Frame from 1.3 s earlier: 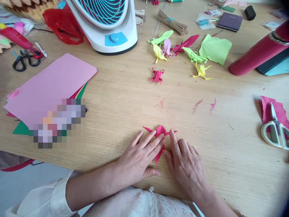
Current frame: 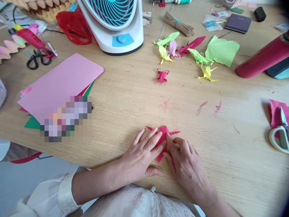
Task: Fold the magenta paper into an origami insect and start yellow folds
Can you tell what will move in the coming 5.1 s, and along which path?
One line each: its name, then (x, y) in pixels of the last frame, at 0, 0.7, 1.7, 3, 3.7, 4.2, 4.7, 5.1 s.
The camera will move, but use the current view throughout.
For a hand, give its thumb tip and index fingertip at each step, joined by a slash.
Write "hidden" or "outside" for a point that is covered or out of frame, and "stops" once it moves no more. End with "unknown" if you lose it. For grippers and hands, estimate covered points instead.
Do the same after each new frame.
magenta origami piece with long pointed legs: (163, 136) (162, 140) (171, 142) (181, 132) (172, 120) (177, 130) (173, 132) (175, 130)
left hand: (161, 174)/(165, 143) (154, 149)/(158, 130) (168, 137)/(165, 139) (182, 132)/(179, 131) (179, 124)/(175, 124) (173, 129)/(180, 127) (172, 133)/(173, 138) (171, 133)/(184, 132)
right hand: (165, 152)/(166, 138) (165, 153)/(164, 137) (184, 146)/(183, 140) (185, 136)/(183, 136) (180, 122)/(178, 123) (184, 134)/(184, 132) (186, 139)/(184, 139) (184, 139)/(183, 139)

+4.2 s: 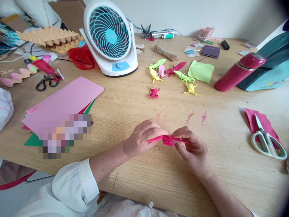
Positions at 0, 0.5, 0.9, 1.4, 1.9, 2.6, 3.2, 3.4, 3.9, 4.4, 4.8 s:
magenta origami piece with long pointed legs: (167, 139) (164, 140) (165, 139) (166, 139) (163, 135) (160, 134) (161, 136) (161, 137) (158, 132) (166, 135) (167, 135)
left hand: (163, 138)/(169, 136) (162, 142)/(163, 146) (162, 142)/(172, 140) (165, 141)/(162, 144) (167, 138)/(160, 140) (164, 137)/(159, 140) (166, 139)/(165, 141) (165, 140)/(163, 142) (164, 133)/(159, 136) (167, 133)/(169, 136) (167, 136)/(164, 133)
right hand: (174, 142)/(173, 140) (176, 147)/(173, 147) (175, 147)/(172, 147) (169, 142)/(171, 145) (173, 136)/(170, 137) (166, 141)/(166, 139) (167, 140)/(168, 143) (169, 141)/(169, 144) (178, 133)/(177, 136) (169, 139)/(168, 141) (169, 139)/(169, 139)

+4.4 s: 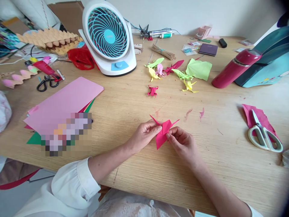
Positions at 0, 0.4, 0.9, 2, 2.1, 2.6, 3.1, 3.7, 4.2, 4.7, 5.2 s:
magenta origami piece with long pointed legs: (164, 131) (165, 131) (166, 133) (164, 131) (166, 133) (166, 134) (169, 133) (166, 138) (166, 140) (166, 139) (168, 138)
left hand: (165, 128)/(167, 132) (165, 131)/(162, 129) (167, 132)/(166, 135) (167, 134)/(166, 135) (165, 134)/(169, 133) (161, 135)/(162, 135) (161, 132)/(165, 130) (165, 136)/(160, 139) (167, 139)/(165, 143) (166, 140)/(165, 145) (168, 143)/(162, 145)
right hand: (167, 134)/(167, 137) (167, 134)/(167, 134) (166, 135)/(168, 136) (171, 133)/(172, 129) (173, 134)/(174, 132) (162, 143)/(159, 137) (170, 133)/(169, 140) (167, 135)/(165, 140) (167, 137)/(166, 142) (166, 139)/(167, 142) (164, 139)/(170, 143)

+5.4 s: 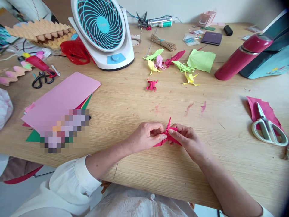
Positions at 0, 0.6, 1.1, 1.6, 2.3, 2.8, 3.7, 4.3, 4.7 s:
magenta origami piece with long pointed legs: (168, 134) (169, 134) (167, 135) (160, 124) (165, 128) (165, 128) (163, 127) (164, 129) (165, 128)
left hand: (167, 136)/(161, 139) (168, 137)/(161, 142) (163, 135)/(160, 141) (161, 121)/(159, 126) (166, 127)/(162, 129) (167, 128)/(162, 131) (163, 124)/(161, 127) (166, 128)/(160, 132) (164, 124)/(164, 131)
right hand: (168, 131)/(169, 138) (164, 138)/(167, 137) (167, 132)/(168, 137) (191, 119)/(172, 120) (166, 130)/(167, 130) (162, 135)/(164, 131) (165, 130)/(165, 133) (162, 133)/(162, 135) (164, 132)/(166, 136)

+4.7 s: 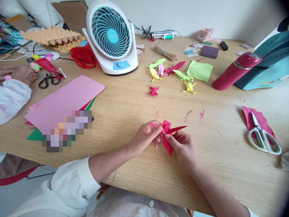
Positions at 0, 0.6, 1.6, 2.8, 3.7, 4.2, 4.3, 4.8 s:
magenta origami piece with long pointed legs: (166, 132) (161, 132) (166, 137) (164, 137) (165, 136) (166, 135) (166, 135) (167, 145)
left hand: (165, 128)/(165, 135) (168, 133)/(162, 134) (169, 140)/(165, 142) (169, 143)/(156, 134) (170, 136)/(162, 136) (165, 129)/(158, 133) (163, 127)/(156, 131) (170, 142)/(174, 137)
right hand: (165, 136)/(167, 140) (165, 135)/(165, 141) (171, 136)/(171, 141) (164, 137)/(163, 137) (164, 136)/(164, 139) (164, 136)/(166, 141) (164, 136)/(167, 141) (167, 144)/(167, 151)

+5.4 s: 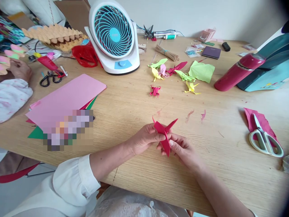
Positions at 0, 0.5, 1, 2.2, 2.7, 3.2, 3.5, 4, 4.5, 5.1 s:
left hand: (168, 138)/(172, 134) (170, 135)/(168, 133) (168, 133)/(170, 134) (166, 133)/(164, 137) (164, 139)/(162, 142) (164, 139)/(163, 140) (165, 139)/(166, 141) (166, 139)/(166, 141) (164, 137)/(165, 139) (170, 140)/(166, 143)
right hand: (168, 141)/(161, 146) (170, 136)/(169, 137) (168, 135)/(169, 135) (173, 140)/(168, 135) (175, 145)/(166, 140) (171, 141)/(170, 141) (170, 138)/(172, 138) (168, 137)/(171, 136) (172, 134)/(174, 130) (175, 139)/(168, 135)

